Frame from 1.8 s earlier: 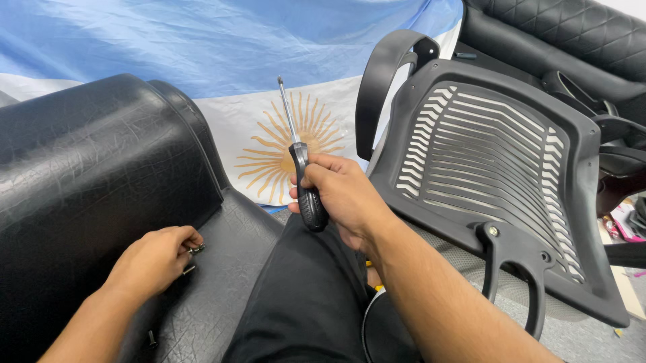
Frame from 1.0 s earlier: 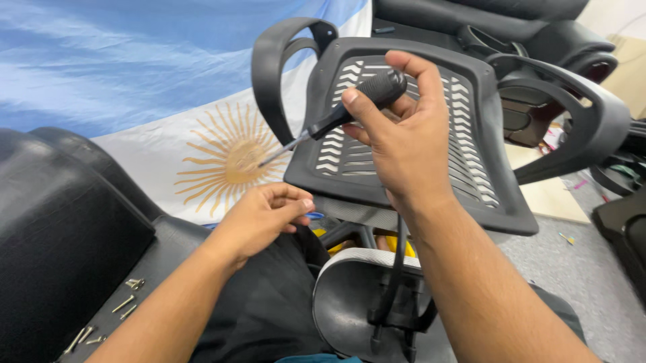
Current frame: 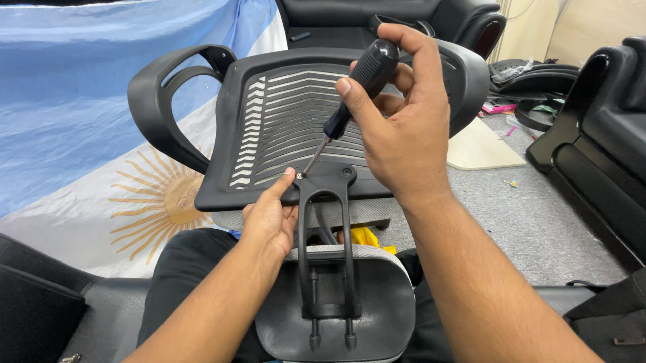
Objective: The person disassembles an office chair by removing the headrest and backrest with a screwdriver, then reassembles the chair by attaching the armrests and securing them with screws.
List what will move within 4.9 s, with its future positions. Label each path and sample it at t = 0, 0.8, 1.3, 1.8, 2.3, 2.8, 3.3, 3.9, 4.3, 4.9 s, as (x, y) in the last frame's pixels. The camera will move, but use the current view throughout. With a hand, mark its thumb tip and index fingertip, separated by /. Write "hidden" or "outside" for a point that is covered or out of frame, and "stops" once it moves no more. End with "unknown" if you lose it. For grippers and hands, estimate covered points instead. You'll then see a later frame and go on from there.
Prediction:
black-handled screwdriver: (339, 120) (285, 120) (286, 128) (291, 136) (292, 140) (296, 144) (290, 142) (288, 146) (286, 137) (284, 138)
left hand: (292, 172)/(289, 178) (296, 172)/(292, 177) (286, 178)/(288, 180) (278, 192)/(284, 192) (277, 167)/(286, 139) (295, 162)/(291, 138) (301, 165)/(287, 150) (297, 167)/(288, 157) (291, 158)/(295, 126) (291, 160)/(295, 125)
right hand: (342, 84)/(380, 35) (245, 73)/(250, 25) (254, 86)/(257, 49) (262, 102)/(260, 63) (301, 104)/(266, 71) (269, 111)/(261, 77) (263, 100)/(256, 80) (253, 124)/(253, 77) (278, 105)/(250, 54) (278, 107)/(245, 61)

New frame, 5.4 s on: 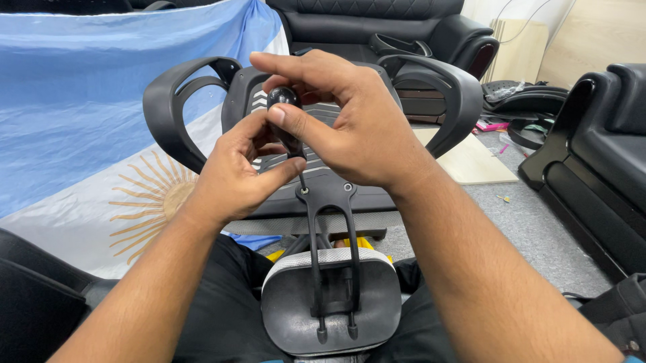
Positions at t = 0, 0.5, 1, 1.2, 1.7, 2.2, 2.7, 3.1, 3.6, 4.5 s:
black-handled screwdriver: (293, 144) (298, 152) (297, 149) (300, 151) (298, 149) (302, 138) (303, 134) (301, 139) (298, 133) (296, 135)
headrest with black bracket: (332, 285) (332, 285) (332, 285) (332, 285) (333, 281) (335, 285) (343, 288) (343, 289) (347, 296) (347, 296)
left hand: (301, 166)/(295, 129) (310, 169)/(300, 136) (303, 165)/(297, 133) (314, 176)/(299, 127) (319, 217)/(297, 179) (319, 206)/(301, 177) (321, 205)/(308, 179) (315, 203)/(300, 186) (300, 154)/(306, 126) (316, 156)/(300, 129)
right hand: (278, 112)/(260, 65) (270, 128)/(256, 92) (271, 126)/(262, 95) (274, 130)/(269, 91) (281, 126)/(274, 86) (278, 110)/(276, 71) (289, 89)/(276, 60) (274, 103)/(266, 75) (299, 93)/(272, 71) (276, 98)/(269, 58)

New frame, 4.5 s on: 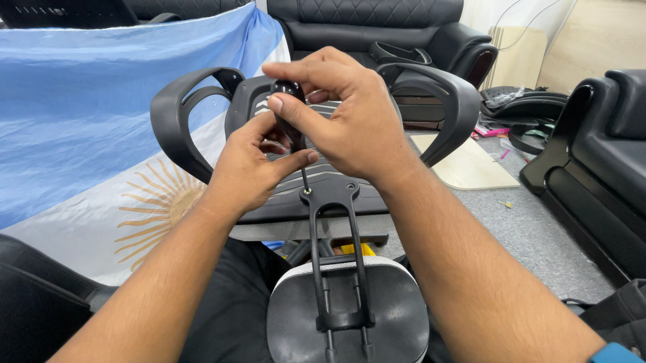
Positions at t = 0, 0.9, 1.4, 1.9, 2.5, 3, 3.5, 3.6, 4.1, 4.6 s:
black-handled screwdriver: (296, 139) (307, 149) (312, 153) (309, 155) (305, 155) (313, 157) (312, 160) (315, 157) (369, 107) (394, 139)
small metal screw: (307, 192) (319, 201) (320, 205) (324, 205) (323, 206) (325, 204) (315, 197) (314, 197) (314, 191) (317, 192)
left hand: (314, 160)/(299, 133) (316, 170)/(308, 153) (324, 171)/(313, 149) (319, 170)/(304, 139) (316, 172)/(305, 150) (294, 194)/(297, 164) (313, 202)/(315, 187) (318, 198)/(317, 188) (318, 185)/(305, 191) (322, 190)/(312, 191)
right hand: (277, 104)/(270, 68) (290, 119)/(285, 87) (291, 121)/(291, 99) (299, 119)/(282, 102) (296, 121)/(274, 96) (306, 123)/(279, 93) (292, 140)/(280, 83) (299, 134)/(291, 81) (417, 54)/(447, 44) (386, 148)/(382, 150)

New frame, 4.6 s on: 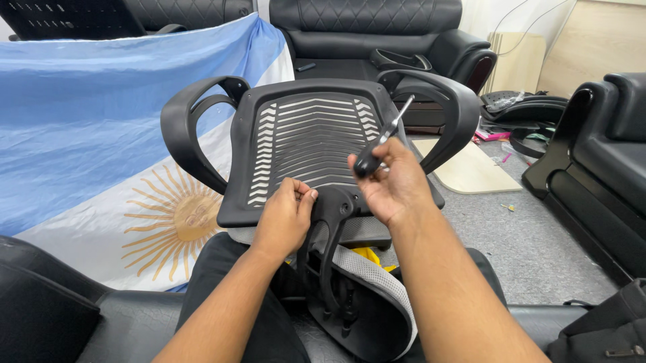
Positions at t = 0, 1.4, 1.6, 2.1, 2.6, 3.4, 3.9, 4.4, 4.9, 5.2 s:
black-handled screwdriver: (384, 139) (125, 147) (112, 147) (147, 130) (317, 66) (379, 97) (365, 97) (326, 113) (208, 182) (151, 236)
headrest with black bracket: (353, 290) (202, 286) (185, 292) (203, 280) (216, 233) (254, 213) (245, 212) (203, 225) (22, 291) outside
small metal screw: (311, 193) (104, 321) outside outside hidden hidden hidden hidden hidden hidden
left hand: (315, 191)/(306, 192) (107, 334)/(103, 331) outside (99, 356)/(69, 357) (150, 221)/(161, 219) (190, 194)/(212, 193) (177, 193)/(204, 188) (138, 200)/(170, 205) outside outside
right hand: (377, 148)/(373, 151) (144, 201)/(165, 201) (134, 200)/(154, 198) (162, 178)/(175, 181) (299, 75)/(296, 83) (361, 104)/(360, 110) (349, 105)/(351, 117) (312, 126)/(310, 135) (200, 212)/(214, 214) (140, 254)/(161, 264)

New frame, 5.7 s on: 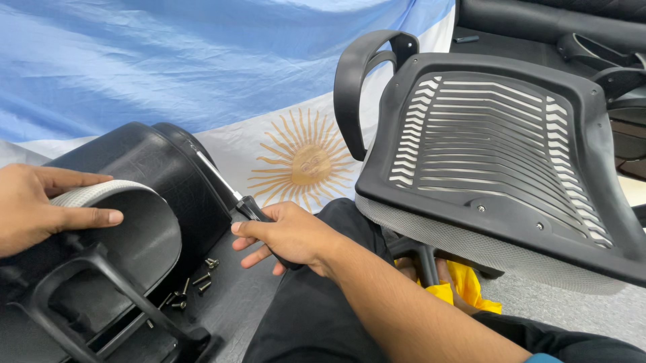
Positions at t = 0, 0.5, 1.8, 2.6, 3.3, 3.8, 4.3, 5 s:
black-handled screwdriver: (248, 209) (273, 192) (287, 185) (299, 183) (401, 167) (400, 170) (431, 177) (539, 265)
headrest with black bracket: (96, 272) (130, 269) (63, 260) (83, 269) (212, 250) (192, 252) (269, 250) (269, 250)
left hand: (115, 222)/(106, 193) (137, 237)/(113, 202) (68, 238)/(95, 196) (131, 227)/(103, 167) (249, 227)/(236, 197) (224, 236)/(208, 199) (360, 183)/(339, 169) (406, 173)/(415, 188)
right hand: (236, 229)/(242, 237) (259, 210)/(264, 219) (271, 197)/(275, 211) (283, 193)/(285, 207) (408, 176)/(387, 179) (406, 181)/(388, 182) (423, 183)/(418, 187) (529, 237)/(496, 239)

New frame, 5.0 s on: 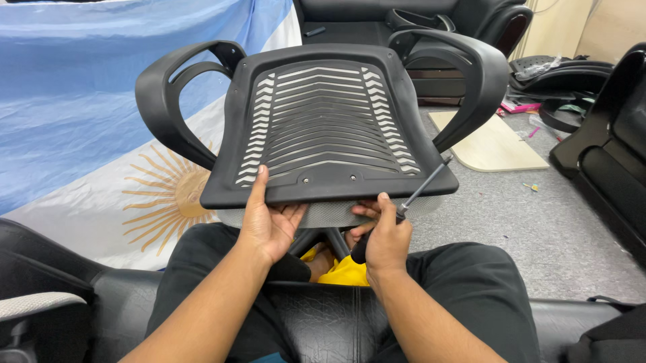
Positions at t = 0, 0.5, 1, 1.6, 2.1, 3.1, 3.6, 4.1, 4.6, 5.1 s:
black-handled screwdriver: (399, 214) (377, 219) (383, 216) (396, 212) (411, 187) (560, 155) (634, 187) (624, 188) (557, 220) (522, 225)
black slatted chair backrest: (323, 123) (325, 124) (328, 119) (336, 110) (368, 62) (530, 59) (594, 97) (584, 109) (522, 173) (504, 193)
office chair with gray seat and armrests: (323, 156) (323, 156) (323, 156) (323, 156) (323, 156) (320, 161) (310, 153) (298, 144) (302, 148) (322, 150)
left hand: (264, 169)/(287, 179) (284, 183)/(290, 175) (278, 180)/(284, 169) (275, 180)/(282, 168) (298, 154)/(306, 136) (373, 222)/(381, 184) (342, 221)/(348, 183) (320, 208)/(293, 181) (350, 221)/(320, 172) (395, 193)/(367, 152)
right hand: (383, 192)/(363, 203) (371, 178)/(365, 182) (373, 177)/(366, 177) (377, 182)/(367, 175) (430, 158)/(385, 136) (592, 118)/(574, 89) outside outside (553, 185)/(546, 180) (510, 200)/(506, 198)

